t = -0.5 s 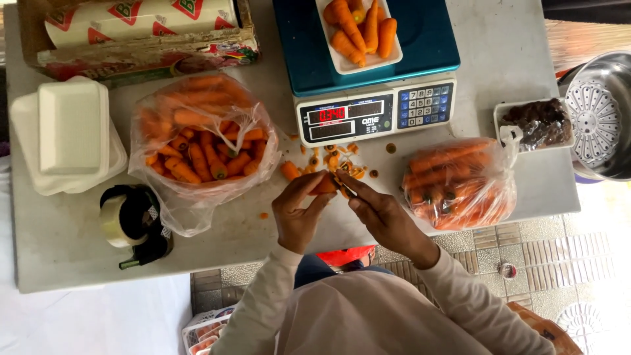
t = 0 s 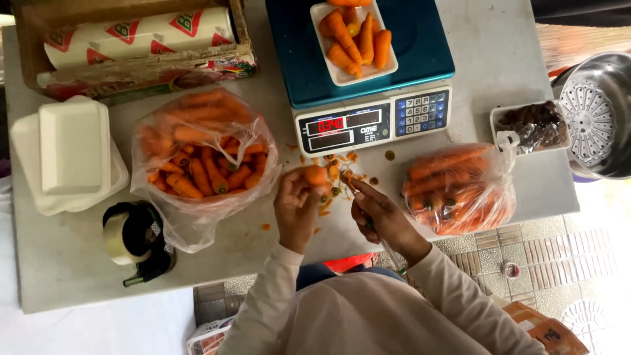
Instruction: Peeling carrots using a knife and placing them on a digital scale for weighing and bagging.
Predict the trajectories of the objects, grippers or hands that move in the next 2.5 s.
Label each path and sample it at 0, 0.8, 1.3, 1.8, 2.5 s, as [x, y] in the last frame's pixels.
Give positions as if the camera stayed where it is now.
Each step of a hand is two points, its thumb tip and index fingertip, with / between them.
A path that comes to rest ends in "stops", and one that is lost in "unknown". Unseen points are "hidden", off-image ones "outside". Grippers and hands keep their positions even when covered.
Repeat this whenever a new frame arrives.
knife with green-tipped handle: [359, 205] [352, 216] [356, 215] [349, 215] [340, 205]
small orange carrot: [315, 177] [307, 192] [284, 198] [284, 198] hidden
left hand: [325, 187]/[309, 166] [308, 197]/[295, 184] [272, 202]/[262, 193] [230, 183]/[215, 178] [286, 211]/[281, 187]
right hand: [360, 193]/[346, 178] [345, 187]/[330, 178] [346, 192]/[345, 190] [337, 190]/[327, 182] [323, 199]/[314, 184]

